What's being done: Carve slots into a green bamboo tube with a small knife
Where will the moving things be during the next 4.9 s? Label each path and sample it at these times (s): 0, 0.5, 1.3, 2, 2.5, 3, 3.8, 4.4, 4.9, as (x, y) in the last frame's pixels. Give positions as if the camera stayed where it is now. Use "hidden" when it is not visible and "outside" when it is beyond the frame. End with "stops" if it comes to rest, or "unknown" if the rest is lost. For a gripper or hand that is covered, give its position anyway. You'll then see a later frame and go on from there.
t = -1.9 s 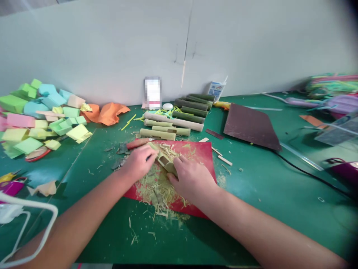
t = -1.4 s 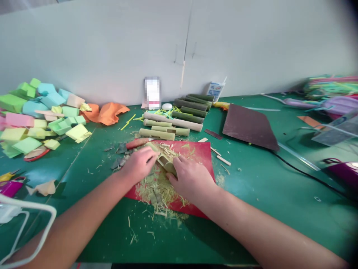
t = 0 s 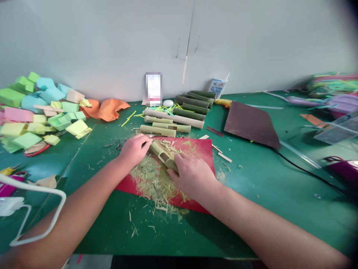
small sandpaper scrap: (144, 144) (143, 146) (142, 145) (147, 155) (149, 156) (150, 158) (150, 160) (147, 153) (150, 158)

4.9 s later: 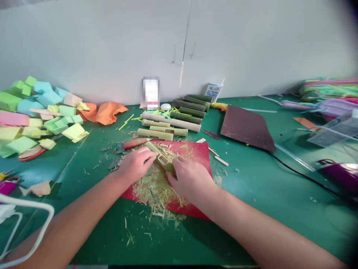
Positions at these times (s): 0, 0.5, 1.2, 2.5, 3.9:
small sandpaper scrap: (148, 159) (148, 160) (147, 155) (148, 159) (143, 150)

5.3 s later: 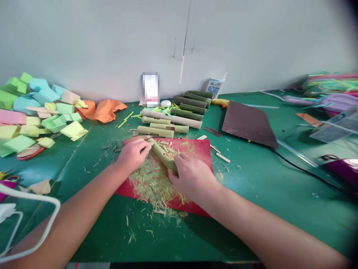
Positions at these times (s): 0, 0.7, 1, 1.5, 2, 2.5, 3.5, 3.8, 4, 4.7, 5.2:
small sandpaper scrap: (143, 149) (150, 159) (152, 162) (151, 157) (152, 159) (147, 154) (149, 158) (150, 159) (145, 149) stops

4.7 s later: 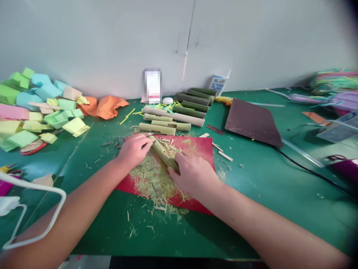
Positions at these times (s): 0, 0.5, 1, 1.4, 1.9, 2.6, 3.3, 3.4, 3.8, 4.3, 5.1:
small sandpaper scrap: (144, 146) (144, 147) (147, 149) (150, 155) (146, 148) (143, 144) (153, 162) (143, 143) (150, 154) (146, 148) (145, 144)

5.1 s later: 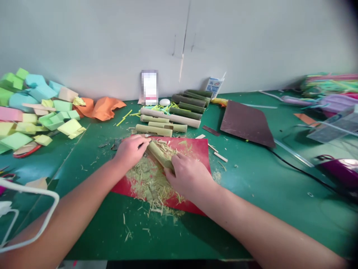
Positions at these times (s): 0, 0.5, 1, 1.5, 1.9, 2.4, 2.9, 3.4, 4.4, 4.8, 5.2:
small sandpaper scrap: (140, 146) (146, 156) (150, 167) (145, 157) (147, 157) (152, 167) (143, 152) (140, 145) (149, 166) (140, 150) (144, 155)

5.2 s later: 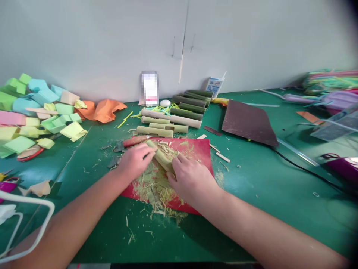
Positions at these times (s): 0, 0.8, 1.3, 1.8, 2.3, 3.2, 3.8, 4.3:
small sandpaper scrap: (146, 155) (145, 153) (154, 168) (147, 159) (142, 148) (149, 163) (152, 169) (142, 151)

